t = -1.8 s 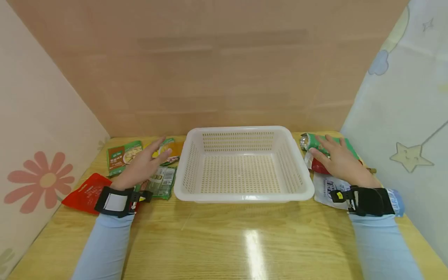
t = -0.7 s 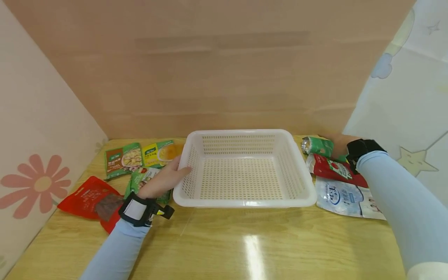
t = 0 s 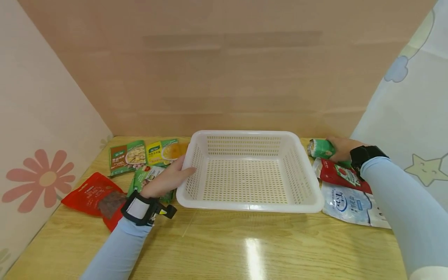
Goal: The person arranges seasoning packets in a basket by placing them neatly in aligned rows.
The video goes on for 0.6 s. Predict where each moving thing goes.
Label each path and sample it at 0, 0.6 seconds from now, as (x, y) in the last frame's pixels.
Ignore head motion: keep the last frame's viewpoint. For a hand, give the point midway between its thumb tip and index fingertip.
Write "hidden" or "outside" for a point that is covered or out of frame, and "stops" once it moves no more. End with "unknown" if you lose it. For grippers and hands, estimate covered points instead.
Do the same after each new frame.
green stand-up salt pouch: (327, 149) (343, 134)
right hand: (333, 153) (347, 137)

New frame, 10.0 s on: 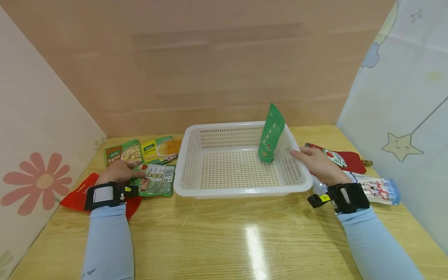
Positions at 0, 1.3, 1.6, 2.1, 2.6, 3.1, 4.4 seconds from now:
green and brown seasoning packet: (153, 180) (156, 134) (180, 143) (229, 163) (243, 158) (261, 152) (265, 139)
left hand: (142, 171) (148, 120) (173, 126) (221, 144) (228, 148) (238, 140) (253, 138)
right hand: (295, 150) (317, 139) (299, 143) (252, 173) (248, 176) (256, 166) (269, 160)

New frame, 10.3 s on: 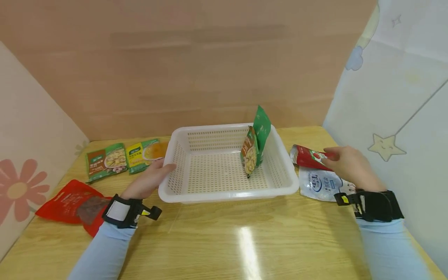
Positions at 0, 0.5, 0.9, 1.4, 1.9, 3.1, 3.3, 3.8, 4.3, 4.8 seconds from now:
white and blue salt pouch: (335, 187) (337, 187) (336, 188) (336, 192) hidden (330, 124) (312, 120) (264, 127) (237, 140) (224, 145)
left hand: (180, 162) (179, 161) (179, 161) (179, 162) (179, 162) (179, 162) (179, 162) (180, 161) (177, 158) (179, 145)
right hand: (327, 157) (345, 183) (347, 185) (352, 189) unknown

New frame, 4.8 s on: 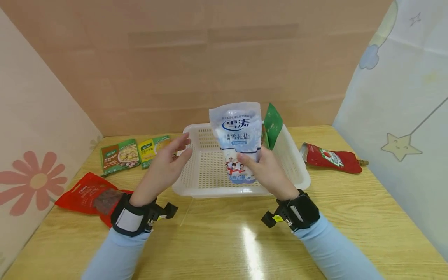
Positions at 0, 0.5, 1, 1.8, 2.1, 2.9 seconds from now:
white and blue salt pouch: (238, 142) (229, 146) (214, 149) (213, 152) (215, 144) (241, 137)
left hand: (193, 141) (217, 136) (217, 133) (207, 134) (212, 123) (240, 116)
right hand: (241, 150) (236, 155) (225, 162) (239, 157) (279, 139) (297, 150)

